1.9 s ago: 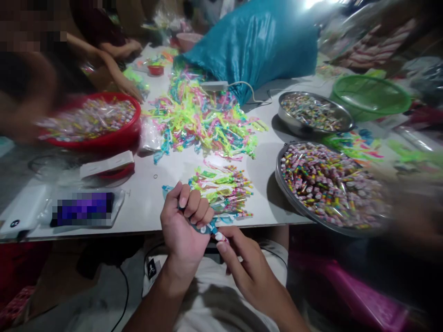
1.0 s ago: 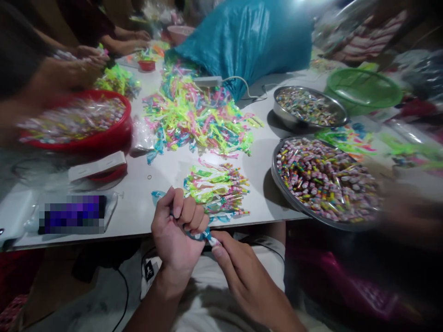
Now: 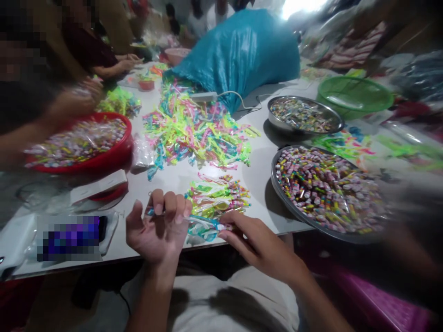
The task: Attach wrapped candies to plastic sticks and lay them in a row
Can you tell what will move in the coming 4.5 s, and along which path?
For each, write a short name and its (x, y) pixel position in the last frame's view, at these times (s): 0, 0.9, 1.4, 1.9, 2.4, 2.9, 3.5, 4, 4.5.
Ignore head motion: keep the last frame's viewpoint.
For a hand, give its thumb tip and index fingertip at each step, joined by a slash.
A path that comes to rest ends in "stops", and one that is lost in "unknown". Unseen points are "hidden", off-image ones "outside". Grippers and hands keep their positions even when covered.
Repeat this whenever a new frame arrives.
blue plastic stick: (188, 218) (225, 184) hidden hidden hidden hidden hidden hidden hidden
wrapped candy: (220, 227) (251, 194) hidden hidden hidden hidden hidden hidden hidden
green plastic stick with candy: hidden hidden hidden (226, 232) (204, 258) (248, 264) (216, 175) (198, 167) hidden
blue plastic stick: hidden hidden hidden (179, 163) (134, 248) (186, 270) (216, 246) (211, 231) (210, 251)
left hand: (143, 200)/(158, 218) (171, 175)/(175, 181) (199, 153)/(192, 155) (182, 159)/(181, 162) (141, 256)/(138, 240) (192, 280)/(189, 275) (227, 235)/(226, 233) (223, 222)/(222, 219) (217, 242)/(215, 248)
right hand: (222, 236)/(219, 231) (256, 200)/(251, 192) (230, 191)/(223, 189) (301, 199)/(296, 198) (208, 249)/(210, 260) (249, 259)/(249, 268) (235, 173)/(224, 176) (211, 176)/(208, 177) (238, 219)/(232, 213)

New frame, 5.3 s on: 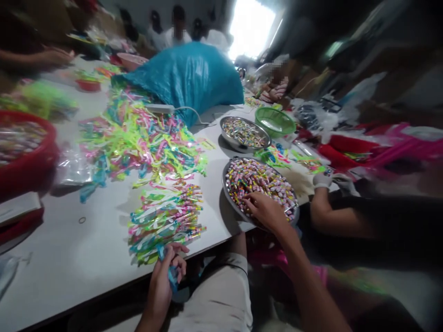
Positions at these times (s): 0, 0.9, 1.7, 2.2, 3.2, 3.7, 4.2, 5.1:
blue plastic stick: (167, 267) (173, 260) (139, 275) (149, 280) (168, 243) stops
wrapped candy: hidden (225, 241) (178, 287) (174, 307) (194, 230) (197, 233) (197, 233) hidden
green plastic stick: hidden hidden hidden hidden (139, 179) (112, 196) (95, 230) (123, 253)
wrapped candy: hidden hidden hidden hidden hidden hidden (239, 183) (163, 273)
left hand: (175, 246)/(180, 247) (169, 246)/(172, 247) (124, 244)/(121, 281) (138, 244)/(135, 279) (151, 180)/(145, 178) (113, 199)/(109, 191) (88, 228)/(99, 221) (110, 247)/(115, 260)
right hand: (246, 199)/(247, 201) (223, 248)/(215, 235) (175, 300)/(160, 288) (172, 317)/(177, 325) (201, 229)/(198, 226) (230, 185)/(231, 187) (232, 191)/(237, 185) (163, 281)/(153, 260)

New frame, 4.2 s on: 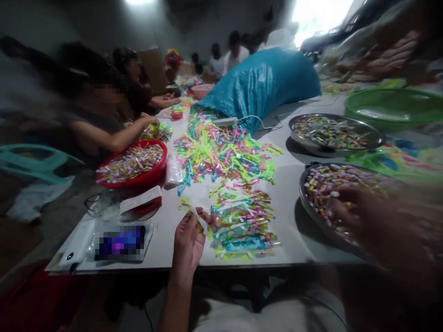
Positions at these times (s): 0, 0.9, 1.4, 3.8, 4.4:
green plastic stick: (197, 216) (218, 239) (218, 252) (242, 257) (242, 257)
wrapped candy: (334, 196) (254, 267) (250, 275) hidden hidden
blue plastic stick: hidden hidden hidden (205, 247) (244, 275)
wrapped candy: hidden hidden hidden (338, 243) (276, 278)
left hand: (197, 213)/(199, 210) (216, 230)/(221, 240) (219, 241)/(221, 254) (206, 235)/(206, 240) (251, 283)/(255, 273)
right hand: (325, 204)/(329, 198) (255, 275)/(244, 252) (250, 283)/(244, 283) (335, 222)/(322, 227) (280, 284)/(262, 271)

